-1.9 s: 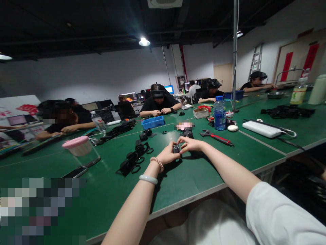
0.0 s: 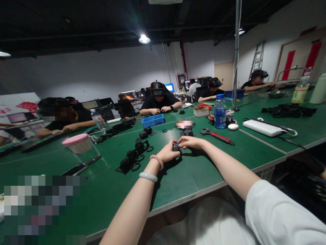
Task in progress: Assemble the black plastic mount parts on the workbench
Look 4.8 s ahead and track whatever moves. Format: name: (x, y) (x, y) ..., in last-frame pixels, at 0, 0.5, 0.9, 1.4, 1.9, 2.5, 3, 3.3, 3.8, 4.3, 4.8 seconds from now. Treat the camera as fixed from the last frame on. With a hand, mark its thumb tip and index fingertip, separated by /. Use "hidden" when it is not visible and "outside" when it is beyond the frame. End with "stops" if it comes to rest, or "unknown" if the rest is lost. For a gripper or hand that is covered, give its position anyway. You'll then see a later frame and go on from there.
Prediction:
right hand: (179, 147)/(178, 144) (182, 154)/(178, 144) (181, 151)/(179, 144) (179, 148)/(179, 147) (179, 148)/(179, 147) (179, 147)/(179, 147) (180, 150)/(178, 145) (181, 152)/(178, 144) (181, 151)/(178, 145) (179, 149)/(178, 146) (179, 148)/(178, 146)

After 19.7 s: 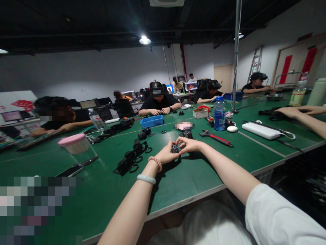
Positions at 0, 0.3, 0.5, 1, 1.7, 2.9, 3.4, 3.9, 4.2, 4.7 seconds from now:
right hand: (181, 155)/(177, 146) (180, 154)/(177, 146) (180, 153)/(177, 146) (179, 150)/(177, 148) (181, 155)/(177, 144) (178, 148)/(177, 148) (179, 153)/(177, 146) stops

